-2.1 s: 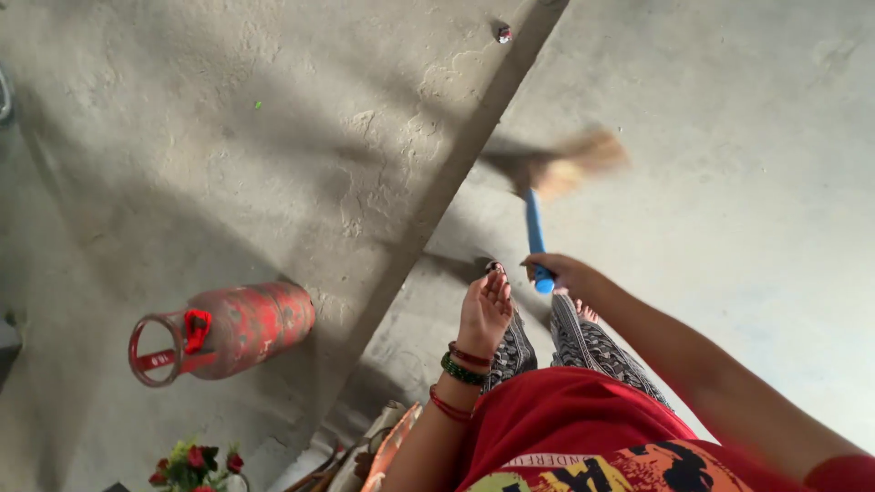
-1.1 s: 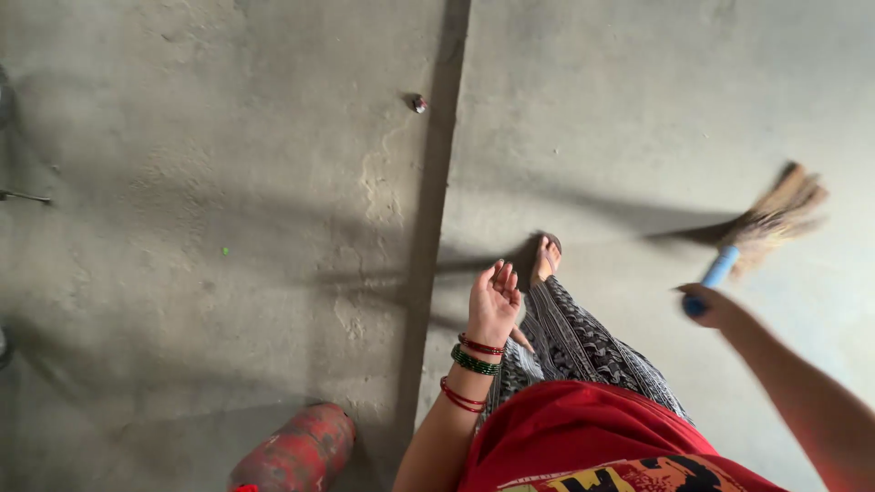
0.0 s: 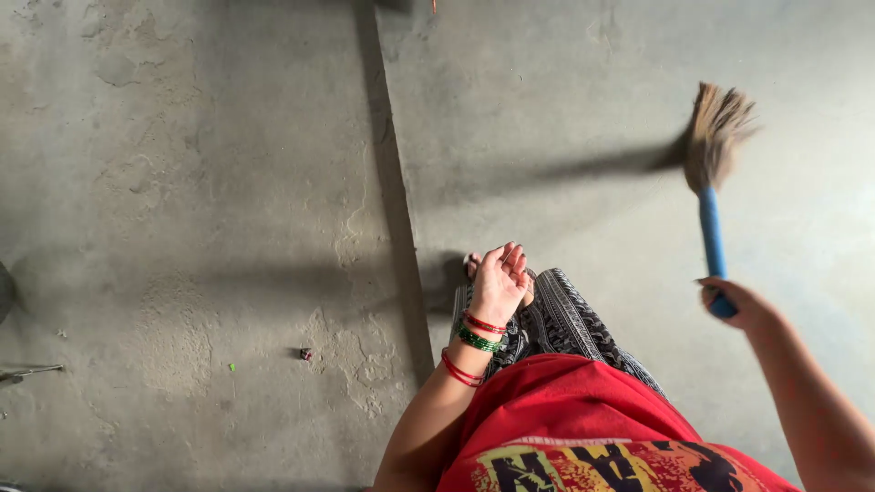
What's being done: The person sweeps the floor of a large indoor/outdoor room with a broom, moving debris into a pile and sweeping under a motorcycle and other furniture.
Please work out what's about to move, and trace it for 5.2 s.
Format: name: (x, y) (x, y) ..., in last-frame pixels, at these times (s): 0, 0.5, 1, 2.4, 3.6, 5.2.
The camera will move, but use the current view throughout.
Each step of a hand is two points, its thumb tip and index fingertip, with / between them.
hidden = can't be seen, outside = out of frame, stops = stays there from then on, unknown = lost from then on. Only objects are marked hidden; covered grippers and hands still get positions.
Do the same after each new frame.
grass broom with blue handle: (708, 202) (521, 168) (476, 108) (520, 47) outside outside
left hand: (500, 248)/(508, 246) (450, 230)/(458, 229) (441, 147)/(448, 145) (454, 75)/(461, 72) (380, 6)/(386, 1) (378, 59)/(378, 51)
right hand: (703, 268)/(704, 276) (509, 250)/(513, 255) (605, 166)/(588, 173) (642, 71)/(632, 89) outside outside/(447, 2)

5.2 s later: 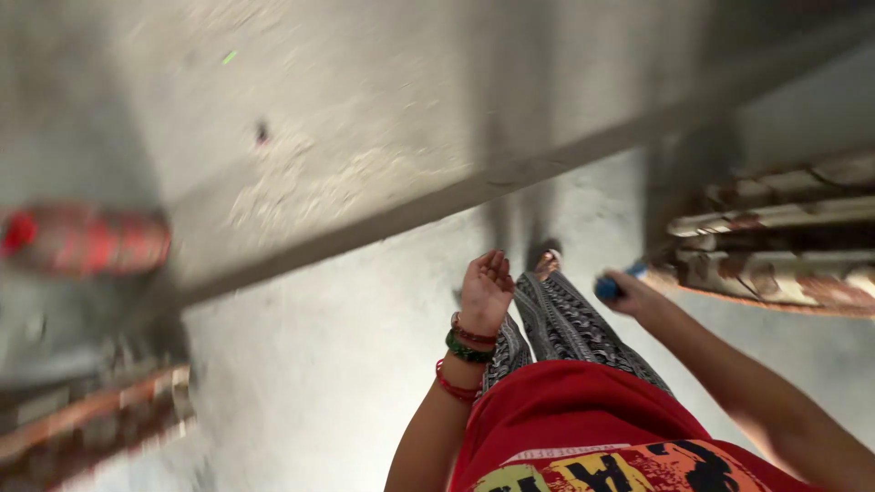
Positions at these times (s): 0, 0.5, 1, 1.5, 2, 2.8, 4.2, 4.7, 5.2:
grass broom with blue handle: (634, 272) (395, 278) (366, 433) (304, 288) (277, 410) (184, 341) (68, 345) (146, 305) (165, 291)
left hand: (484, 255)/(494, 252) (401, 356)/(402, 349) (353, 428)/(353, 420) (296, 408)/(296, 401) (241, 424)/(241, 414) (174, 444)/(174, 437) (14, 361)/(19, 351) (13, 359)/(18, 351) (39, 323)/(47, 314)
right hand: (596, 288)/(591, 278) (497, 338)/(499, 337) (401, 379)/(407, 374) (356, 307)/(363, 302) (324, 372)/(332, 369) (258, 377)/(265, 373) (124, 357)/(126, 358) (163, 326)/(166, 331) (157, 392)/(158, 395)

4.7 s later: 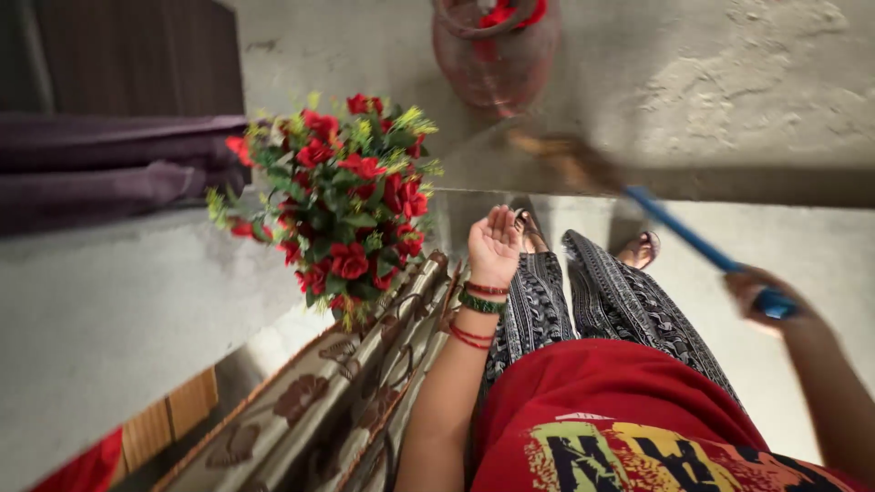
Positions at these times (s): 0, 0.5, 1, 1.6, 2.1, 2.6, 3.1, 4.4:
grass broom with blue handle: (645, 202) (748, 206) (610, 185) outside (647, 138) outside (621, 193) (783, 133)
left hand: (486, 217)/(496, 208) (549, 180)/(562, 172) (577, 179)/(589, 172) (660, 140)/(670, 134) (676, 110)/(685, 105) (664, 124)/(681, 123) (682, 116)/(696, 116) (629, 106)/(641, 104)
right hand: (726, 255)/(722, 262) (703, 345)/(701, 349) (674, 240)/(677, 249) (737, 232)/(737, 242) (688, 204)/(681, 210) (724, 234)/(715, 245) (635, 231)/(633, 240) (791, 204)/(774, 210)

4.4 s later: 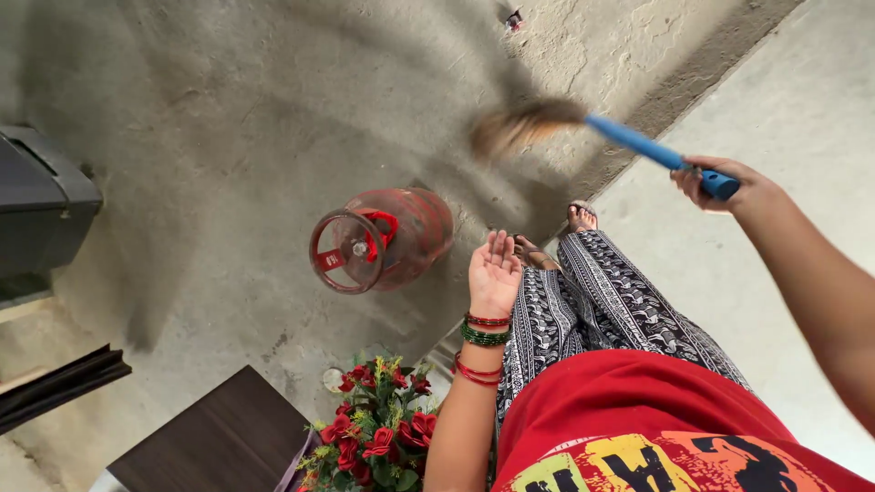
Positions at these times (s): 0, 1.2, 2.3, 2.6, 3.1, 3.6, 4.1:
grass broom with blue handle: (608, 130) (599, 4) (460, 73) outside (365, 34) outside outside
left hand: (487, 245)/(495, 233) (436, 135)/(442, 124) (415, 116)/(422, 110) (419, 91)/(425, 82) (355, 28)/(358, 19) (345, 6)/outside outside
right hand: (671, 163)/(666, 176) (672, 16)/(669, 30) (541, 70)/(531, 75) outside (468, 84)/(479, 77) outside outside

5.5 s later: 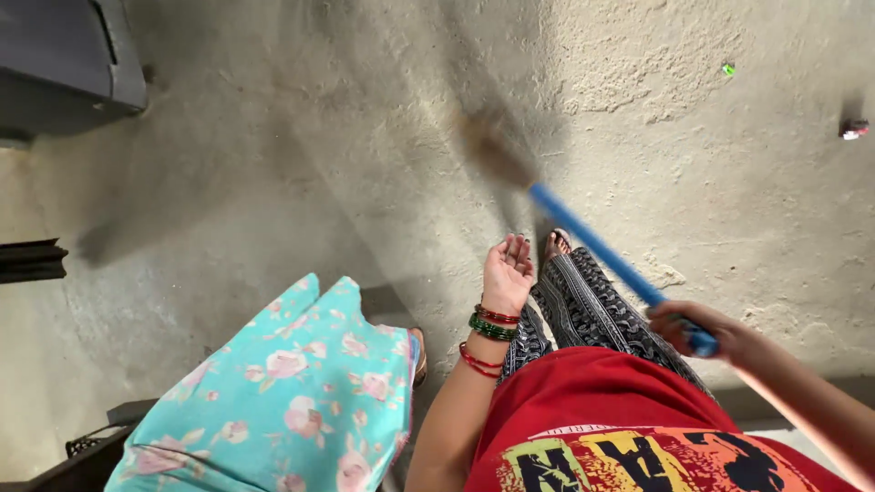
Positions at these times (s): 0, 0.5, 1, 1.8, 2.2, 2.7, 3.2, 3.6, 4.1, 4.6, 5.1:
grass broom with blue handle: (554, 208) (644, 197) (620, 103) (297, 135) (236, 109) (145, 58) outside (186, 38) (301, 142) (427, 309) (388, 473)
left hand: (504, 244)/(510, 237) (507, 229)/(514, 224) (478, 219)/(484, 211) (348, 125)/(367, 124) (287, 58)/(300, 73) (187, 4)/(202, 16) outside (212, 20)/(223, 14) (297, 123)/(301, 109) (388, 249)/(393, 242) (395, 418)/(391, 402)
right hand: (645, 308)/(653, 312) (726, 249)/(721, 254) (596, 207)/(603, 211) (406, 105)/(407, 114) (296, 25)/(303, 33) outside outside outside (250, 66)/(268, 57) (375, 211)/(395, 207) (354, 402)/(371, 396)

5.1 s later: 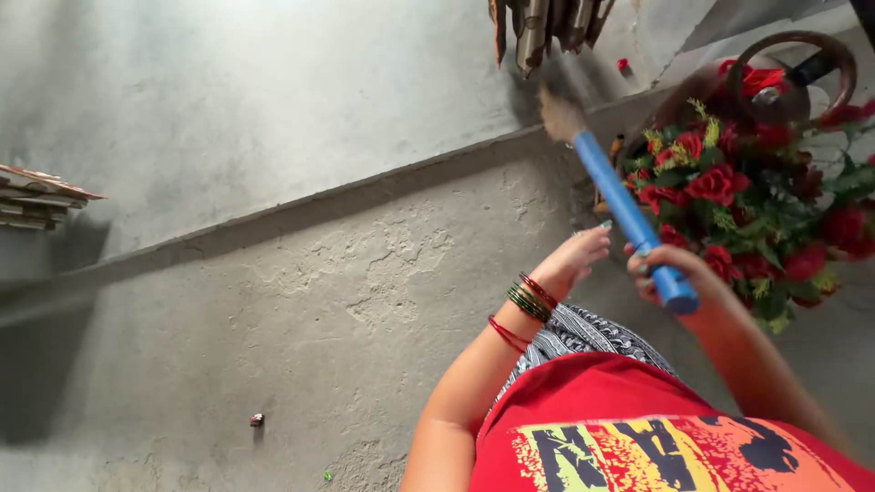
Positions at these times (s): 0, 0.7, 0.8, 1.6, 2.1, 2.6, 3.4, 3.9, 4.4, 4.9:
grass broom with blue handle: (603, 175) (624, 89) (607, 90) (589, 87) (570, 112) (642, 91) (562, 153) (505, 221) (571, 211) (433, 249)
left hand: (598, 231)/(606, 232) (518, 152)/(527, 149) (515, 146)/(525, 142) (487, 199)/(494, 192) (530, 191)/(533, 181) (494, 253)/(495, 240) (486, 266)/(491, 248) (470, 309)/(471, 289) (477, 296)/(478, 277) (453, 334)/(450, 312)
right hand: (650, 256)/(630, 250) (635, 124)/(637, 133) (622, 141)/(628, 146) (600, 153)/(610, 137) (657, 167)/(651, 154) (638, 119)/(644, 126) (613, 241)/(613, 241) (542, 282)/(546, 280) (647, 263)/(649, 272) (475, 291)/(483, 289)

